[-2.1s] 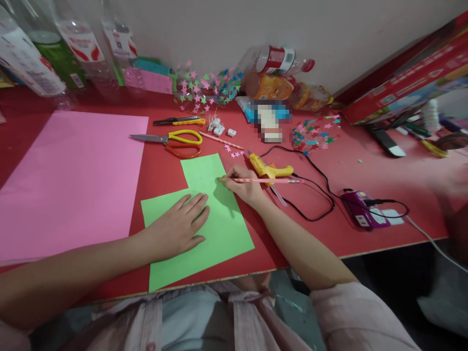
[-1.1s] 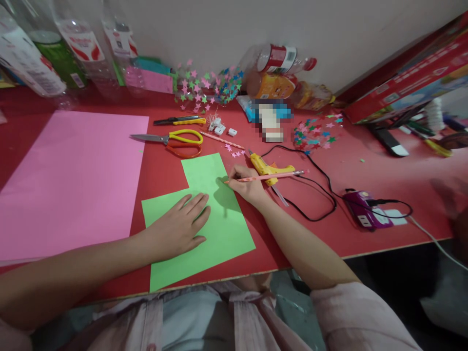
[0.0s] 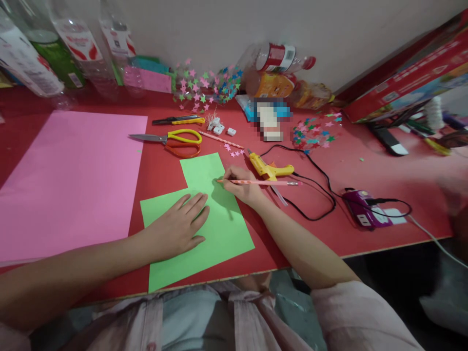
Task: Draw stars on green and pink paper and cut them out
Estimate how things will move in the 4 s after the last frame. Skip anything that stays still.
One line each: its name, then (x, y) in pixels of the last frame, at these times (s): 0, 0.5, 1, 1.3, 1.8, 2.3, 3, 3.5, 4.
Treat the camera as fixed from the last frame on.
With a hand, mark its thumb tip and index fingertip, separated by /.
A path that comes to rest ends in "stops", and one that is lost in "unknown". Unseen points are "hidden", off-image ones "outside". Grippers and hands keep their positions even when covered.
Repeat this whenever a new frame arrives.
green paper sheet: hidden (199, 222) (200, 223) (201, 223) (200, 223) (200, 222) (191, 227) (181, 230) (182, 230)
pink pencil with eraser: (259, 182) (259, 184) (262, 185) (263, 183) (264, 184) (262, 187) (268, 172) (247, 195) (250, 190)
right hand: (224, 181)/(227, 183) (224, 182)/(227, 183) (227, 180)/(231, 182) (229, 179)/(233, 182) (228, 180)/(233, 182) (227, 184)/(230, 185) (235, 163)/(236, 171) (226, 172)/(219, 175) (215, 182)/(218, 182)

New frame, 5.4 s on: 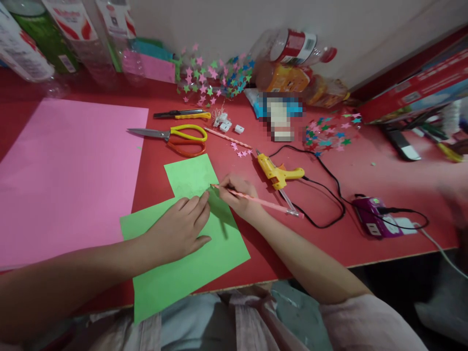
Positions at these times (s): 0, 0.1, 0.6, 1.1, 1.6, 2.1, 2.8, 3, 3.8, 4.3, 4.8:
green paper sheet: (187, 235) (187, 235) (187, 235) (187, 234) (187, 235) (187, 234) (194, 230) (195, 229) (203, 224) (206, 219) (206, 219)
pink pencil with eraser: (257, 200) (257, 201) (256, 202) (258, 201) (259, 197) (264, 195) (242, 191) (245, 192) (257, 202) (267, 201) (257, 200)
left hand: (210, 235)/(208, 206) (210, 236)/(209, 206) (210, 234)/(208, 205) (210, 236)/(208, 206) (210, 235)/(208, 206) (209, 234)/(208, 205) (207, 243)/(216, 214) (207, 244)/(215, 215) (209, 243)/(217, 218) (210, 235)/(211, 212) (209, 233)/(205, 209)
right hand: (219, 187)/(223, 193) (220, 187)/(224, 193) (220, 188)/(224, 193) (221, 187)/(225, 193) (220, 187)/(224, 193) (226, 179)/(227, 183) (229, 176)/(228, 165) (233, 179)/(230, 162) (213, 197)/(217, 195) (221, 191)/(223, 190) (214, 196)/(218, 199)

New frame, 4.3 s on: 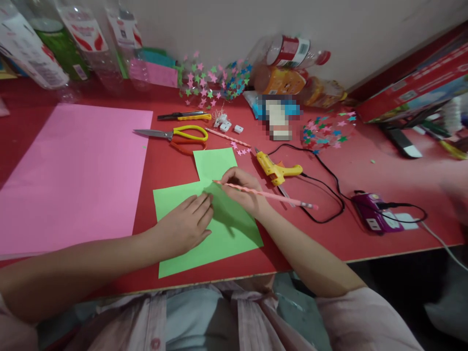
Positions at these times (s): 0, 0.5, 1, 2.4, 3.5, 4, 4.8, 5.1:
pink pencil with eraser: (265, 194) (256, 194) (255, 192) (259, 193) (250, 199) (253, 199) (258, 200) (255, 205)
right hand: (221, 186)/(223, 185) (215, 192)/(219, 194) (215, 191)/(219, 195) (218, 191)/(223, 194) (210, 192)/(215, 196) (212, 192)/(218, 195) (216, 190)/(222, 194) (216, 194)/(220, 197)

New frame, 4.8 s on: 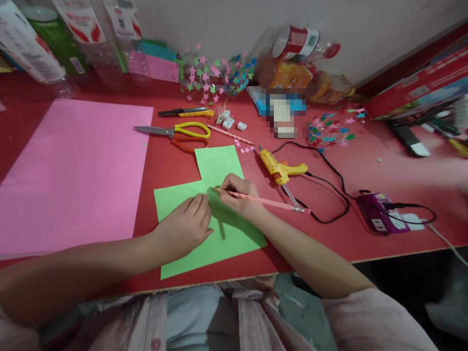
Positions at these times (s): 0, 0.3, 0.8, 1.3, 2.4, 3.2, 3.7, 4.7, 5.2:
pink pencil with eraser: (262, 200) (259, 205) (256, 208) (275, 180) (264, 189) (262, 188) (266, 184) (262, 191) (261, 193)
right hand: (218, 189)/(225, 193) (218, 193)/(222, 196) (218, 197)/(220, 200) (232, 173)/(235, 177) (223, 189)/(226, 191) (222, 183)/(226, 187) (226, 188)/(230, 188) (221, 188)/(226, 190) (220, 187)/(226, 190)

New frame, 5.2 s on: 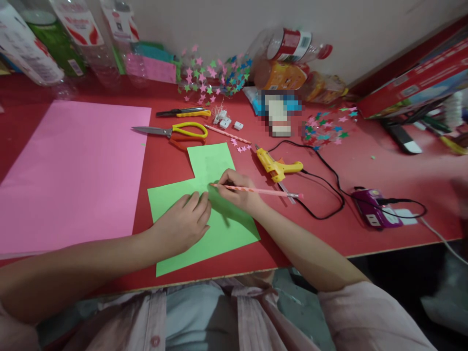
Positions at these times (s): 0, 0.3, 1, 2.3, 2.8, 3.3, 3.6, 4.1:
pink pencil with eraser: (257, 190) (260, 191) (262, 194) (266, 184) (264, 184) (263, 183) (262, 183) (266, 181)
right hand: (218, 185)/(223, 188) (221, 184)/(226, 187) (219, 187)/(226, 190) (225, 183)/(228, 185) (223, 184)/(227, 186) (224, 179)/(227, 182) (224, 178)/(227, 180) (227, 182)/(231, 182)

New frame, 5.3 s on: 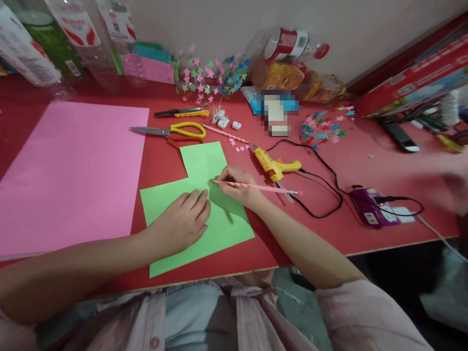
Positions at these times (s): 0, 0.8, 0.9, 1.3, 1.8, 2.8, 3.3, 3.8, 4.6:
pink pencil with eraser: (257, 187) (262, 190) (262, 190) (262, 191) (261, 194) (268, 178) (266, 178) (266, 179) (270, 178)
right hand: (219, 182)/(223, 184) (223, 181)/(228, 183) (224, 181)/(228, 183) (224, 182)/(228, 184) (221, 187)/(225, 189) (229, 180)/(233, 180) (226, 182)/(231, 183) (227, 178)/(231, 180) (231, 179)/(234, 181)

